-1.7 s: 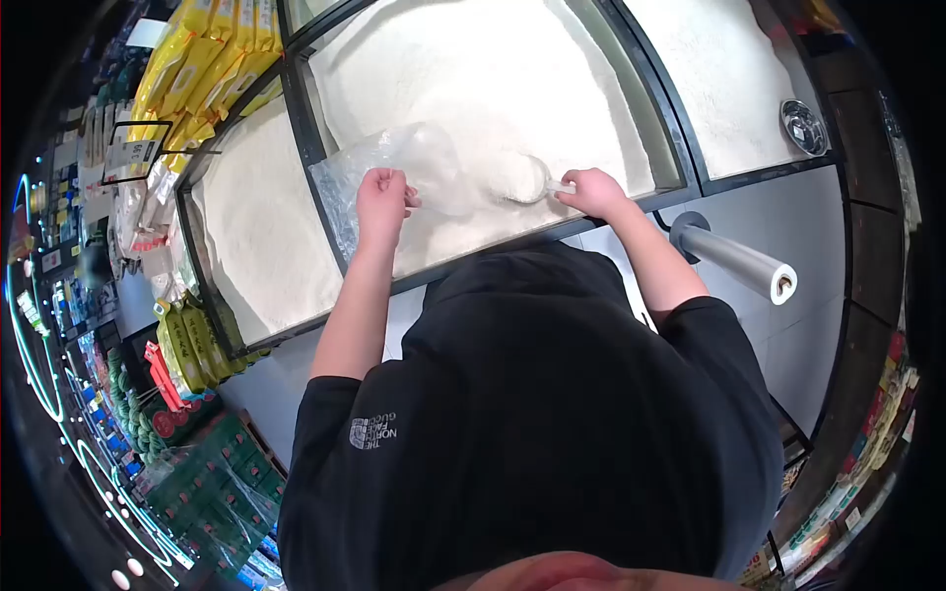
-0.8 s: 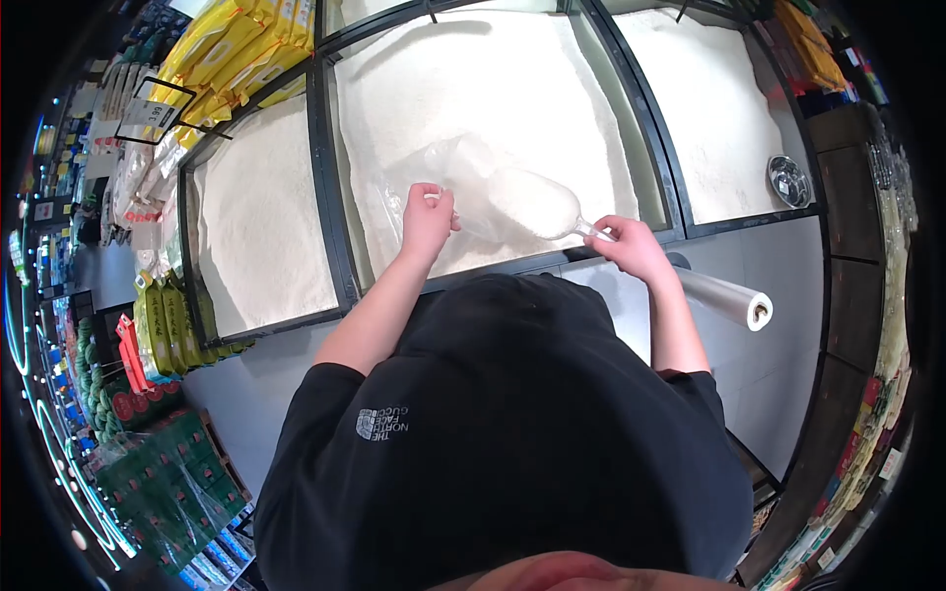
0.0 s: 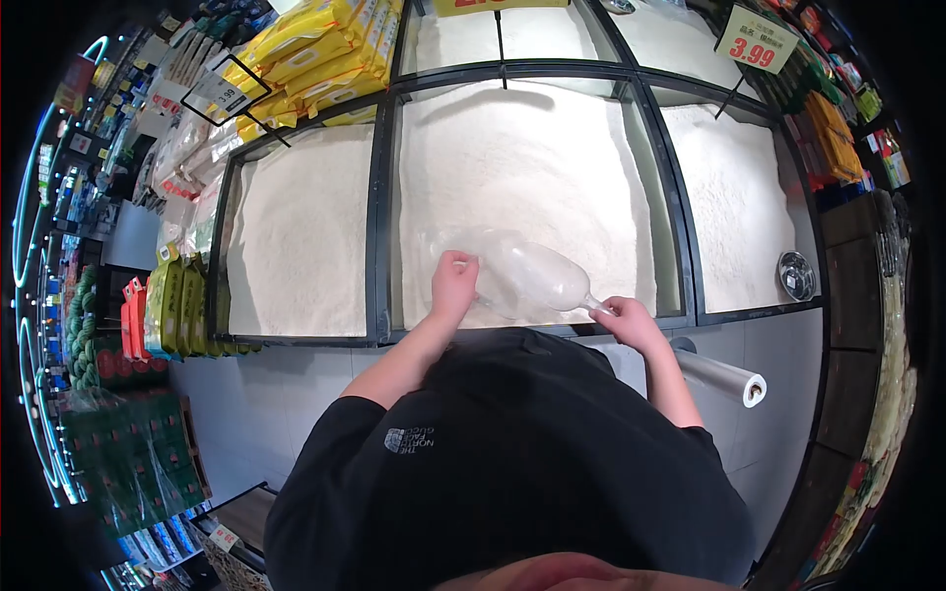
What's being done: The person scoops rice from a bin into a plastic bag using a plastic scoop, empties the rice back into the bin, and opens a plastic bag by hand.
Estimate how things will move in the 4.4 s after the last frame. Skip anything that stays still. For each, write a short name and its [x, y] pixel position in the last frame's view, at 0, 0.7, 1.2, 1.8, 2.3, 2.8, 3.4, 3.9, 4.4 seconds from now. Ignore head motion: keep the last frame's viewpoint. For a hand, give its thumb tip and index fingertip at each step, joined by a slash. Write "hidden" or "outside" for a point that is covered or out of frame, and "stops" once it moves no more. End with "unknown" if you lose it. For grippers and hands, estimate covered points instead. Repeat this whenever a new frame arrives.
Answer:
clear plastic scoop: [550, 279] [570, 265] [578, 276] [515, 270] [515, 265] [557, 269] [555, 268] [547, 271] [484, 263]
left hand: [476, 259]/[467, 262] [468, 240]/[465, 260] [471, 229]/[468, 246] [475, 226]/[471, 246] [466, 237]/[461, 251] [451, 237]/[447, 253] [456, 239]/[448, 249] [456, 230]/[447, 238] [454, 249]/[444, 254]
right hand: [593, 316]/[602, 321] [579, 287]/[590, 288] [599, 317]/[606, 324] [556, 298]/[568, 300] [561, 293]/[573, 288] [568, 294]/[581, 294] [581, 309]/[586, 307] [581, 311]/[583, 308] [526, 286]/[534, 269]

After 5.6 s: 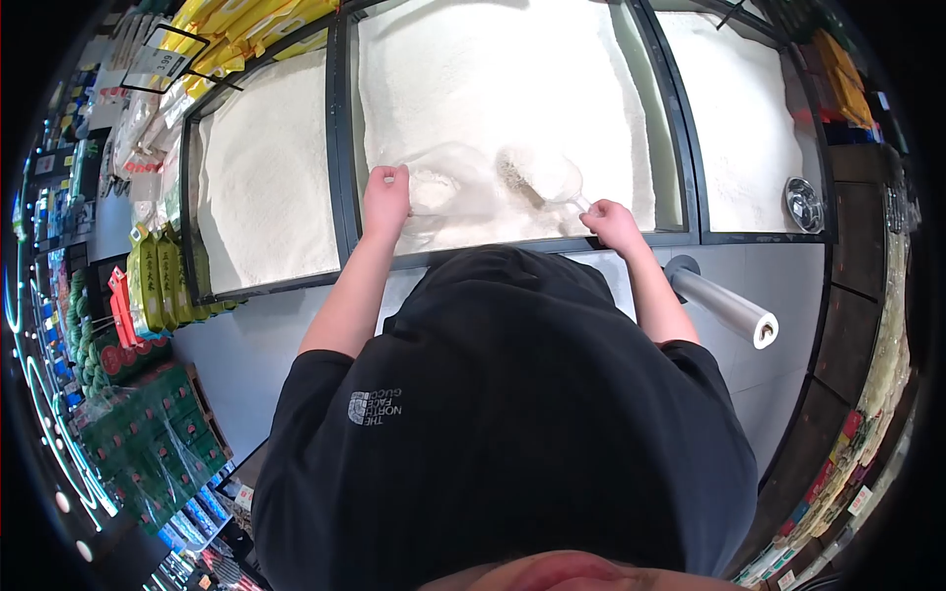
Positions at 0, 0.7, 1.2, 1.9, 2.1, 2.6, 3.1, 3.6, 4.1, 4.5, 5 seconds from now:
clear plastic scoop: [550, 180] [456, 178] [491, 171] [529, 177] [540, 181] [537, 176] [446, 172] [570, 202] [532, 176] [571, 166] [448, 172]
right hand: [584, 219]/[592, 223] [515, 197]/[525, 184] [553, 206]/[566, 194] [548, 197]/[561, 200] [572, 211]/[582, 219] [582, 213]/[592, 216] [497, 189]/[515, 177] [595, 223]/[610, 228] [565, 204]/[572, 214] [606, 204]/[612, 216] [498, 183]/[516, 175]

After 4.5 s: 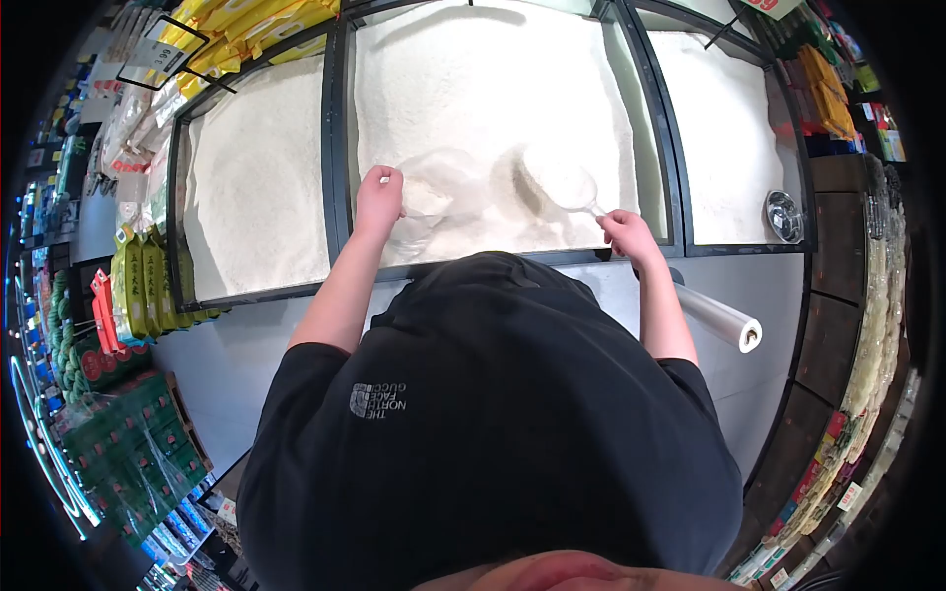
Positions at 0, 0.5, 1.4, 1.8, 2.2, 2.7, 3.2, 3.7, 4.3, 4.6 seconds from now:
clear plastic scoop: [565, 182] [447, 185] [534, 190] [527, 177] [528, 181] [436, 183] [541, 197] [515, 183] [515, 167] [435, 189]
right hand: [598, 218]/[603, 230] [497, 197]/[514, 190] [553, 215]/[565, 219] [556, 215]/[566, 223] [571, 220]/[582, 225] [489, 199]/[502, 182] [564, 217]/[580, 226] [544, 201]/[554, 217] [565, 190]/[575, 205] [474, 193]/[497, 185]

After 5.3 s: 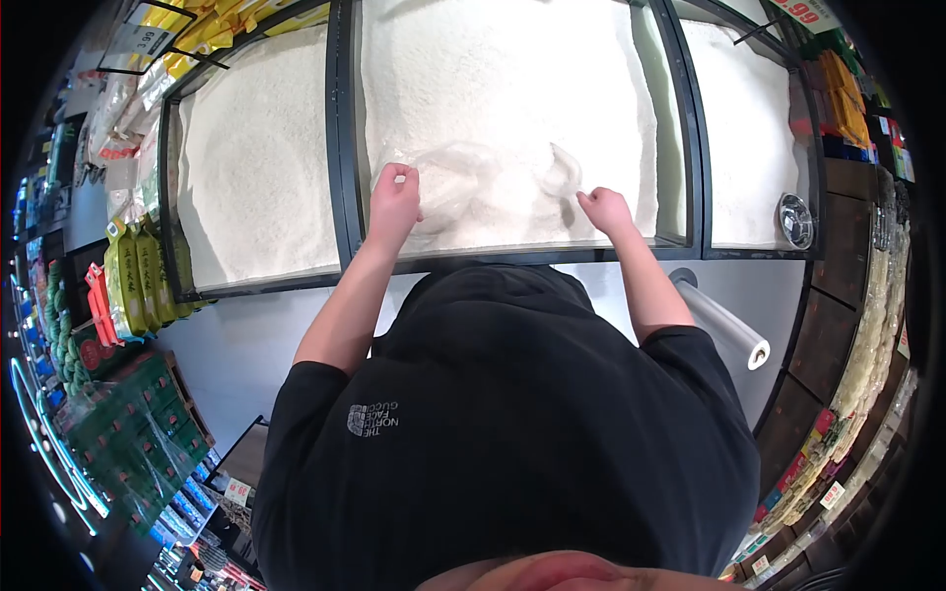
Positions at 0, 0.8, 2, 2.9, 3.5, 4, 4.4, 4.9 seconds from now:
clear plastic scoop: [559, 173] [568, 151] [548, 178] [518, 162] [458, 174] [541, 182] [519, 165] [540, 151]
clear plastic bag: [455, 186] [454, 186] [448, 187] [442, 186] [434, 191] [446, 183] [446, 185] [451, 177]
right hand: [578, 195]/[592, 205] [600, 185]/[604, 199] [570, 199]/[584, 208] [568, 194]/[576, 206] [498, 193]/[523, 184] [563, 204]/[578, 214] [549, 190]/[559, 203] [590, 182]/[601, 192]

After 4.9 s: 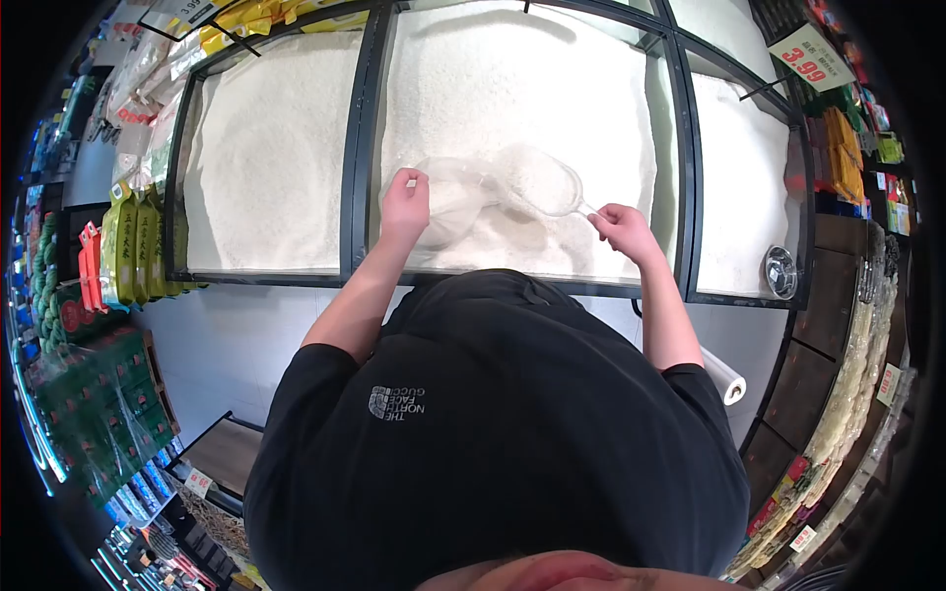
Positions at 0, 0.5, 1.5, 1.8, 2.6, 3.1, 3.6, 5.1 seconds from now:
clear plastic scoop: [545, 185] [473, 191] [540, 199] [558, 220] stops
clear plastic bag: [461, 198] [453, 203] [463, 205] [455, 203] [446, 215] [454, 223] [466, 230] [513, 209]
left hand: [423, 179]/[423, 183] [424, 185]/[423, 187] [424, 191]/[421, 196] [422, 192]/[418, 195] [371, 194]/[371, 215] [383, 202]/[377, 213] [415, 230]/[411, 210] [510, 195]/[492, 192]
right hand: [590, 218]/[599, 228] [520, 208]/[540, 200] [530, 196]/[540, 195] [496, 182]/[496, 194] [507, 220]/[505, 229] [519, 247]/[521, 241] [500, 263]/[502, 256] [537, 220]/[491, 215]

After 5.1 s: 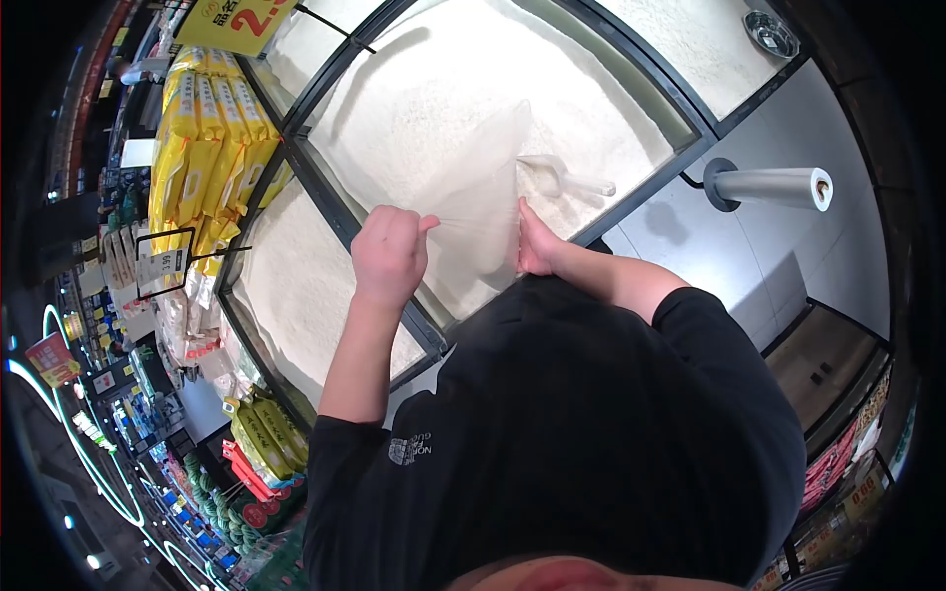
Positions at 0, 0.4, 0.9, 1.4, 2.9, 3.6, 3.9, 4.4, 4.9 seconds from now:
clear plastic bag: [477, 211] [475, 186] [484, 199] [464, 172] [438, 153] [434, 174] [404, 133] [410, 126] [407, 139]
left hand: [434, 217]/[414, 230] [405, 163]/[387, 180] [400, 134]/[387, 154] [376, 106]/[376, 128] [365, 106]/[377, 126] [379, 116]/[373, 118] [470, 191]/[435, 176] [367, 173]/[364, 169] [321, 147]/[317, 143]
right hand: [520, 195]/[488, 222] [529, 191]/[496, 207] [549, 195]/[524, 215] [526, 191]/[514, 206] [458, 149]/[468, 167] [431, 123]/[426, 137] [413, 111]/[414, 127] [449, 78]/[453, 93] [453, 149]/[459, 106]

